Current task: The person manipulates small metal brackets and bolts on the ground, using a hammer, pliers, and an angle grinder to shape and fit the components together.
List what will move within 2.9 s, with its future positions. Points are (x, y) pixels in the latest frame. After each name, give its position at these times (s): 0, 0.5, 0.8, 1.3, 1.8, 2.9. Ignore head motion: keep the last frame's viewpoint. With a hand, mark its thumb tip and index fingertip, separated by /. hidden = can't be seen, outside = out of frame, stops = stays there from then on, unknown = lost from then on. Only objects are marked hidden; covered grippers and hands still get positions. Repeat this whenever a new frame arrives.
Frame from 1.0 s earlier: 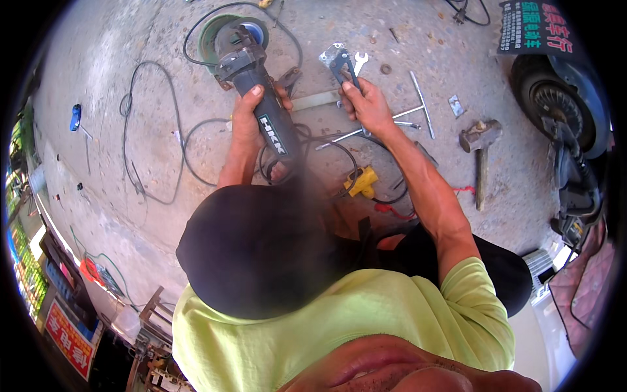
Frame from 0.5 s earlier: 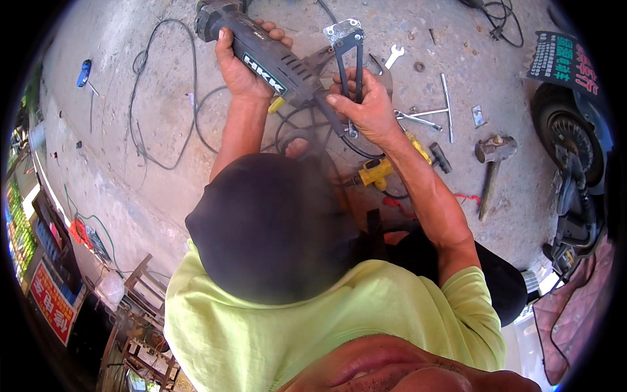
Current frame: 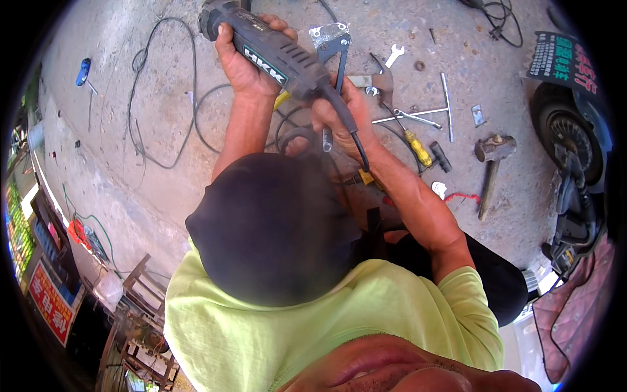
black angle grinder: (266, 53) (259, 54) (258, 55) (210, 70) (163, 102) (160, 120)
black metal bracket with silver plate: (334, 54) (326, 56) (325, 63) (365, 66) (370, 57) (494, 81)
left hand: (216, 29)/(258, 19) (214, 36)/(257, 22) (215, 38)/(256, 22) (216, 64)/(214, 57) (175, 94)/(158, 105) (166, 112)/(160, 122)
right hand: (310, 102)/(315, 83) (312, 99)/(305, 84) (305, 113)/(315, 97) (355, 93)/(357, 87) (360, 82)/(362, 78) (489, 94)/(484, 85)

